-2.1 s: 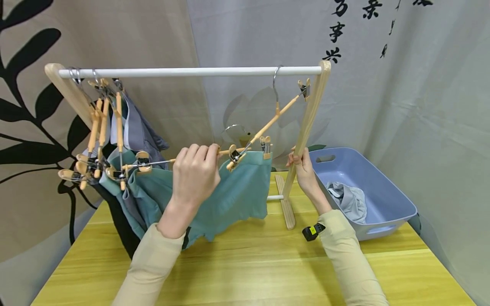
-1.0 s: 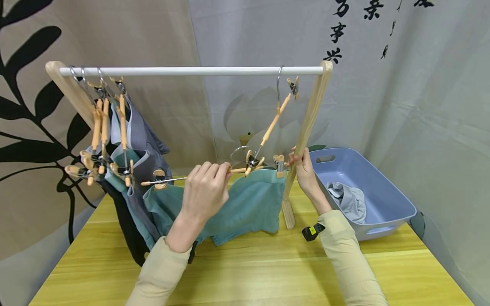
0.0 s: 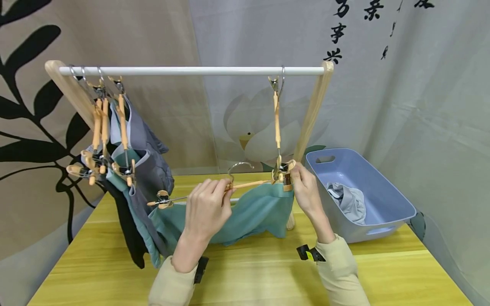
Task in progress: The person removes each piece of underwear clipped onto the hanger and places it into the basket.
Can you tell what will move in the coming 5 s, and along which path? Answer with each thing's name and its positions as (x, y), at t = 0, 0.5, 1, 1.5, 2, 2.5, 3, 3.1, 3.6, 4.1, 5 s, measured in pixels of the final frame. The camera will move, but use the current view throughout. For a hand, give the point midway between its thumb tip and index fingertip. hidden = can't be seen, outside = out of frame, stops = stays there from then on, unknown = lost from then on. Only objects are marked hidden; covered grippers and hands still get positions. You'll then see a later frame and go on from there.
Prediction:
teal underwear: (237, 218) (239, 221) (242, 221) (241, 222) (241, 223) (241, 224) (242, 225) (242, 225) (243, 229) (243, 231) (235, 255)

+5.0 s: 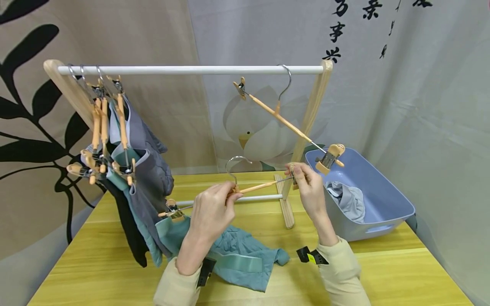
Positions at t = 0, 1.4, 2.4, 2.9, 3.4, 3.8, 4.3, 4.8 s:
wooden clip hanger: (237, 193) (247, 194) (258, 189) (258, 189) (258, 190) (258, 190) (252, 193) (249, 195)
left hand: (235, 191) (241, 191) (203, 190) (203, 197) (202, 199) (203, 199) (213, 197) (234, 196)
right hand: (286, 166) (253, 190) (265, 185) (265, 186) (265, 186) (264, 187) (259, 190) (254, 191)

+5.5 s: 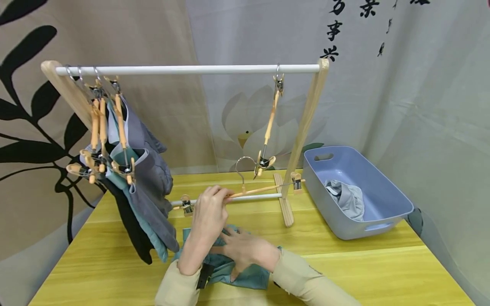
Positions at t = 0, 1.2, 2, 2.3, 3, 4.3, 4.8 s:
teal underwear: (230, 266) (298, 215) (351, 176) (351, 183) (352, 198) stops
wooden clip hanger: (243, 194) (232, 190) (230, 189) (231, 189) (230, 190) (227, 186) (226, 185)
left hand: (228, 195) (217, 192) (216, 192) (216, 193) (215, 193) (212, 190) (212, 189)
right hand: (212, 265) (304, 200) (365, 157) (369, 160) (356, 164) (299, 145) (291, 145)

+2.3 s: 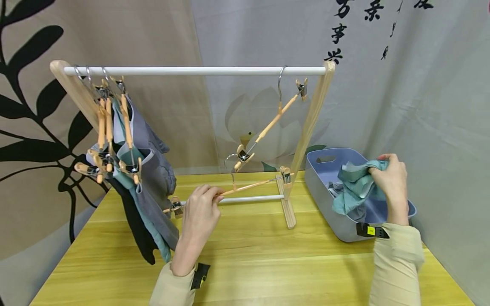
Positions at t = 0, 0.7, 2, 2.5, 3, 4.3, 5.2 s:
teal underwear: (355, 185) (356, 200) stops
wooden clip hanger: (234, 190) (234, 191) (231, 187) (230, 186) (228, 181) (225, 142) (229, 124)
left hand: (219, 193) (219, 194) (216, 191) (216, 190) (213, 187) (210, 148) (214, 130)
right hand: (373, 163) (359, 166) (303, 147) (294, 147) stops

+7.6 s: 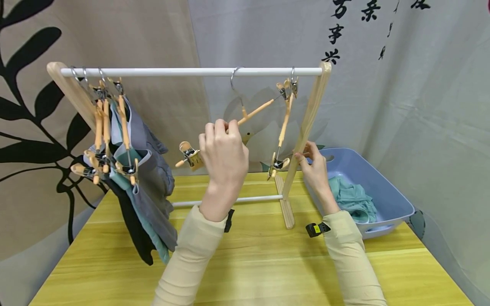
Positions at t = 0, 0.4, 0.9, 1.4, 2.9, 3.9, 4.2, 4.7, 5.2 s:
wooden clip hanger: (246, 118) (253, 118) (261, 117) (249, 117) stops
gray-purple underwear: (152, 175) (152, 175) (152, 175) (152, 175) (152, 175) (152, 175) (152, 175) (137, 186) (154, 141)
left hand: (228, 128) (241, 129) (258, 139) (265, 154) (206, 159) (173, 133) (160, 123) (130, 121) (123, 128)

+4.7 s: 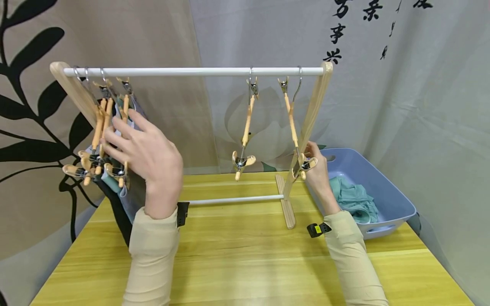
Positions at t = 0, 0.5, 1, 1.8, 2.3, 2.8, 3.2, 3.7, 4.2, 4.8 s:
wooden clip hanger: (125, 122) (129, 120) (139, 118) (149, 116) (153, 117) (154, 116) (155, 118) (158, 130) (166, 142) (177, 155)
gray-purple underwear: (138, 185) (155, 141) (165, 145) (174, 150) (177, 150) (179, 149) (179, 150) (180, 159) (183, 170) (195, 185)
left hand: (131, 120) (124, 127) (133, 130) (142, 130) (145, 132) (145, 130) (145, 132) (148, 142) (151, 149) (165, 163)

